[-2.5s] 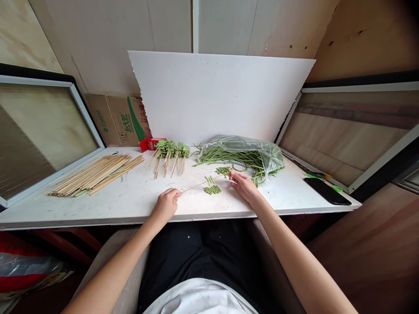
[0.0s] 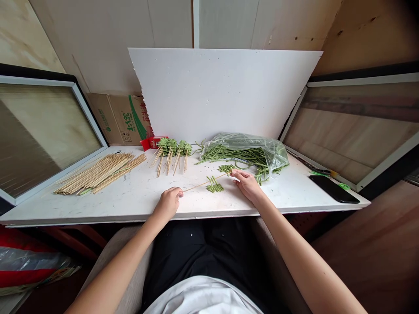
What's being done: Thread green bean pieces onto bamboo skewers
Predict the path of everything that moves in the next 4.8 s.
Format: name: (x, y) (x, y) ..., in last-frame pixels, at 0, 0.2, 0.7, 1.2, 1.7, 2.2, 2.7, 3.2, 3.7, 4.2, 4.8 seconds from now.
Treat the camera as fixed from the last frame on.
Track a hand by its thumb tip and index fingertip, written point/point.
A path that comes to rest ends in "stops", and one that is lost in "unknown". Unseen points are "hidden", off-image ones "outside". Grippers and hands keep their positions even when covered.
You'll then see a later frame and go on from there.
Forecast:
short green bean piece: (230, 174) (227, 175) (219, 179) (219, 180) (217, 177) (214, 174) (214, 174) (215, 176) stops
short green bean piece: hidden hidden hidden hidden hidden (221, 187) (227, 177) (232, 170) stops
right hand: (233, 172)/(231, 174) (230, 173)/(229, 174) (219, 179)/(224, 186) (220, 180)/(222, 184) (220, 178)/(219, 181) (220, 188)/(221, 189) (226, 179)/(226, 178) (234, 172)/(231, 171) stops

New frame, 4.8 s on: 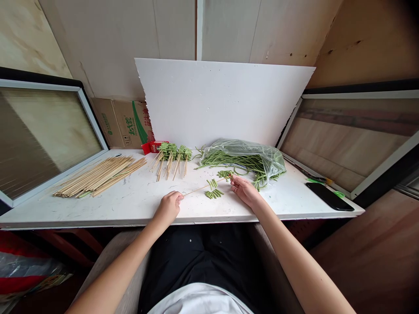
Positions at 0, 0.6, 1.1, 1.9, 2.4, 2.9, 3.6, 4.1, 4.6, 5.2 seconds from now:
short green bean piece: (232, 177) (232, 178) (232, 178) (232, 178) (230, 178) (217, 182) (215, 177) (215, 177) (216, 179) (216, 181)
short green bean piece: hidden hidden hidden hidden hidden hidden hidden (222, 190) (231, 178) (231, 178)
right hand: (234, 176)/(231, 177) (234, 176)/(231, 177) (234, 177)/(233, 180) (234, 177)/(232, 178) (231, 176)/(230, 178) (219, 181)/(219, 184) (223, 181)/(219, 186) (222, 190)/(222, 190) (233, 178)/(231, 178) (234, 176)/(232, 175)

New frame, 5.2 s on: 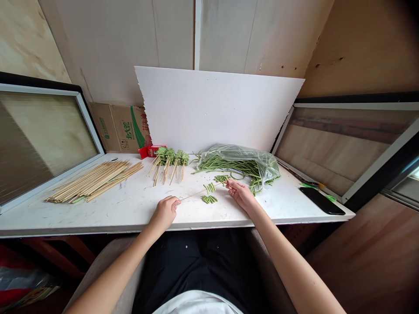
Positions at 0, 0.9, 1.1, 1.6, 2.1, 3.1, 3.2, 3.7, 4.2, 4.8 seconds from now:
bamboo skewer with green bean pieces: (202, 192) (202, 192) (202, 192) (203, 191) (202, 191) (201, 191) (201, 191) (202, 192) (198, 185) (199, 181)
short green bean piece: (228, 182) (227, 183) (227, 184) (227, 183) (226, 183) (226, 182) (225, 182) (216, 187) (211, 178) (210, 174)
left hand: (174, 204)/(181, 206) (173, 205)/(181, 205) (173, 204)/(181, 206) (174, 204)/(181, 205) (173, 205)/(181, 205) (174, 203)/(180, 205) (174, 203)/(180, 205) (175, 203)/(180, 206) (174, 197)/(179, 200) (175, 193)/(179, 197)
right hand: (230, 181)/(228, 180) (229, 183)/(229, 180) (229, 183)/(229, 181) (231, 181)/(228, 180) (230, 181)/(228, 181) (227, 180)/(227, 182) (227, 180)/(226, 182) (215, 187)/(217, 190) (215, 193)/(216, 195) (217, 191)/(216, 193)

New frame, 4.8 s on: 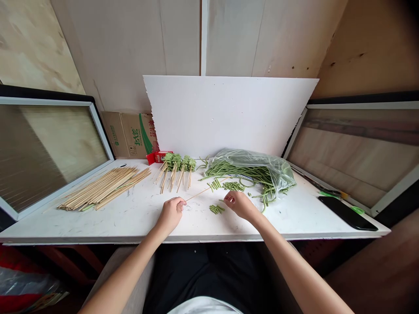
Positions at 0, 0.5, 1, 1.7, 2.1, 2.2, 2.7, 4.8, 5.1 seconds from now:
short green bean piece: (223, 201) (236, 187) (237, 189) (236, 188) (236, 188) (235, 189) (235, 189) hidden hidden
short green bean piece: hidden (224, 206) (224, 206) (224, 206) (224, 206) (224, 206) (224, 206) (237, 187) (238, 187)
right hand: (226, 201)/(225, 202) (237, 188)/(235, 190) stops

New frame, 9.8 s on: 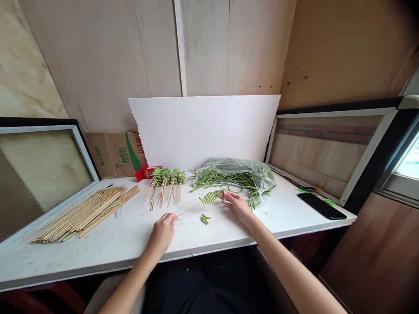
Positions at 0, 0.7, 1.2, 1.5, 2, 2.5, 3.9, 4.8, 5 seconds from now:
right hand: (225, 192)/(222, 194) (223, 194)/(220, 194) (224, 194)/(221, 194) (224, 193)/(221, 193) (223, 194)/(221, 194) (223, 195)/(221, 195) (222, 193)/(220, 194) (209, 205)/(210, 210) (205, 218)/(206, 219)

